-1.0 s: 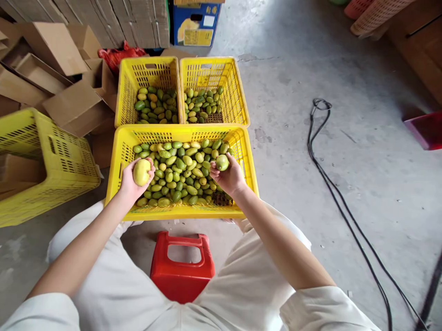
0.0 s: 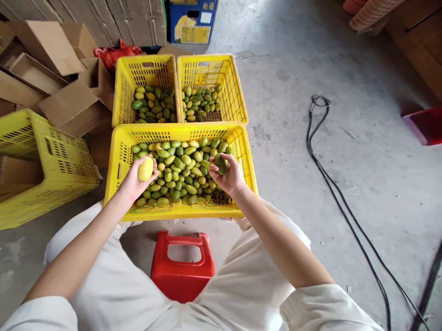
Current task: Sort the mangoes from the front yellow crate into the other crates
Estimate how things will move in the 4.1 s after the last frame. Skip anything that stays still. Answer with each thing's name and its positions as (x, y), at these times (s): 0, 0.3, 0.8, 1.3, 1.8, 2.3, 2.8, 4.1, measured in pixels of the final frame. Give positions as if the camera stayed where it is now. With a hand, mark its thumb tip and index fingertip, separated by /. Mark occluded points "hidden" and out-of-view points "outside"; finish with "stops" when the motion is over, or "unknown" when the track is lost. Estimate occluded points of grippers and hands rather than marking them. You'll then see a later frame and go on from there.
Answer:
yellow mango: (146, 169) (144, 166) (145, 165) (148, 168) (150, 166) (142, 166) (143, 167) (136, 160)
left hand: (149, 156)/(147, 155) (138, 151)/(149, 152) (143, 152)/(148, 155) (146, 152)/(151, 157) (145, 150)/(153, 154) (139, 146)/(142, 154) (139, 158)/(141, 155) (130, 144)/(141, 152)
right hand: (215, 149)/(221, 158) (219, 142)/(217, 159) (206, 147)/(207, 158) (209, 148)/(207, 157) (215, 146)/(214, 155) (219, 144)/(220, 152) (220, 147)/(218, 152) (217, 153)/(215, 148)

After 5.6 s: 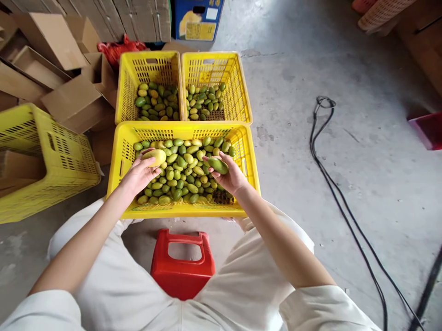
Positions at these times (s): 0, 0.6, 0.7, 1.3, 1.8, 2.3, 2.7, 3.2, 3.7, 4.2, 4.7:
yellow mango: (155, 158) (145, 158) (147, 159) (148, 156) (151, 155) (150, 158) (149, 158) (156, 160) (154, 158) (157, 161) (157, 161)
green mango: (218, 165) (220, 162) (217, 162) (218, 155) (220, 159) (206, 161) (216, 162) (215, 159) (222, 158) (220, 159) (212, 159)
left hand: (158, 156)/(151, 150) (137, 148)/(151, 146) (142, 153)/(154, 147) (152, 149)/(145, 149) (152, 147)/(150, 151) (147, 150)/(150, 151) (144, 142)/(151, 152) (156, 155)/(157, 152) (149, 144)/(155, 150) (153, 146)/(153, 150) (153, 153)/(161, 151)
right hand: (210, 152)/(214, 156) (214, 145)/(215, 155) (213, 149)/(216, 157) (212, 151)/(219, 155) (214, 145)/(217, 153) (205, 157)/(203, 157) (212, 146)/(213, 156) (216, 146)/(210, 146) (222, 140)/(219, 157) (217, 142)/(212, 153) (210, 153)/(210, 151)

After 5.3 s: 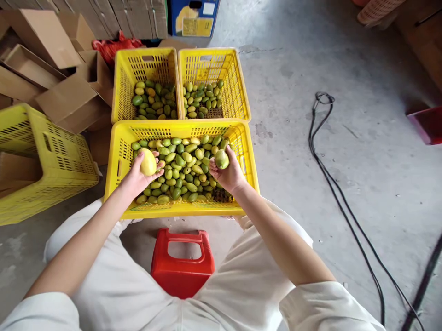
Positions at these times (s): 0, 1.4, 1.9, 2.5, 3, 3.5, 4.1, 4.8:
green mango: (222, 159) (219, 158) (218, 159) (209, 156) (217, 154) (219, 156) (221, 152) (215, 156)
left hand: (148, 145)/(153, 154) (144, 140)/(150, 153) (152, 153)/(155, 152) (147, 146)/(145, 154) (152, 146)/(155, 151) (155, 150)/(153, 154) (149, 153)/(153, 154) (143, 140)/(144, 155)
right hand: (223, 135)/(218, 156) (218, 137)/(216, 154) (213, 141)/(212, 151) (204, 155)/(208, 149) (217, 138)/(218, 151) (215, 141)/(215, 153) (222, 138)/(222, 155) (210, 151)/(211, 150)

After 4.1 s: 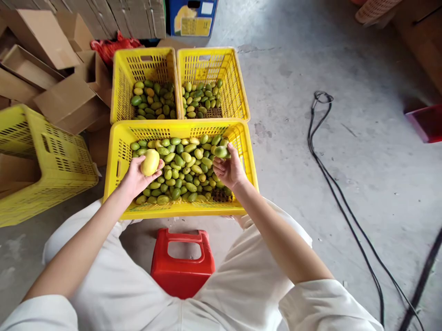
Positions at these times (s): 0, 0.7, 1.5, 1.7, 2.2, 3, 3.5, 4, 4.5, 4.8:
green mango: (220, 152) (214, 156) (232, 153) (227, 155) (209, 160) (216, 163) (212, 166) (209, 164) (211, 167) (210, 168)
left hand: (148, 153)/(152, 154) (141, 140)/(143, 155) (154, 151)/(151, 157) (157, 157)/(148, 155) (157, 159)/(150, 154) (151, 160)/(156, 158) (155, 162)/(151, 161) (153, 158)/(157, 157) unknown
right hand: (221, 138)/(221, 155) (209, 151)/(210, 150) (235, 130)/(225, 153) (226, 134)/(222, 152) (207, 147)/(207, 151) (213, 146)/(209, 151) (204, 153)/(205, 156) (204, 152)/(202, 155) (204, 151)/(202, 159) (200, 154)/(204, 160)

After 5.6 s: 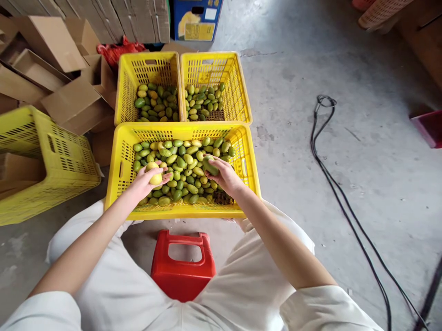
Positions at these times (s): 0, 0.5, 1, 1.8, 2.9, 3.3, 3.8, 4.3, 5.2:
yellow mango: (154, 174) (162, 167) (157, 167) (153, 169) (155, 162) (149, 167) (151, 164) (156, 163) (157, 164)
green mango: (211, 166) (211, 163) (208, 165) (206, 168) (213, 163) (218, 160) (212, 161) (217, 163) (212, 165)
left hand: (167, 169)/(160, 164) (167, 167)/(162, 161) (166, 164)/(161, 162) (164, 163)/(157, 162) (152, 152)/(148, 157) (148, 153)/(152, 155) (150, 147)/(154, 152) (154, 152)/(152, 151) (152, 150)/(155, 149)
right hand: (204, 159)/(204, 157) (208, 155)/(209, 154) (203, 164)/(203, 157) (196, 159)/(202, 165) (207, 152)/(211, 157) (216, 142)/(216, 160) (208, 150)/(215, 157) (217, 156)/(225, 157) (207, 161)/(210, 155)

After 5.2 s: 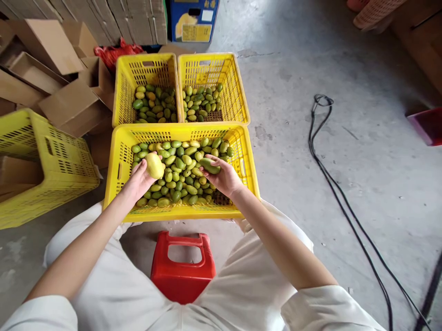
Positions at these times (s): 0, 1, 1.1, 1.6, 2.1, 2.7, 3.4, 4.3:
yellow mango: (155, 165) (153, 166) (154, 166) (149, 165) (148, 166) (146, 166) (153, 160) (138, 156)
green mango: (210, 165) (211, 161) (211, 161) (216, 158) (222, 162) (220, 160) (215, 160) (223, 168)
left hand: (150, 152)/(153, 150) (151, 154)/(159, 158) (152, 154)/(160, 158) (143, 154)/(152, 158) unknown
right hand: (205, 162)/(209, 156) (212, 156)/(210, 150) (213, 155)/(210, 148) (215, 146)/(216, 153) (226, 157)/(227, 153) (214, 152)/(220, 152) (212, 149)/(215, 151) (223, 144)/(220, 157)

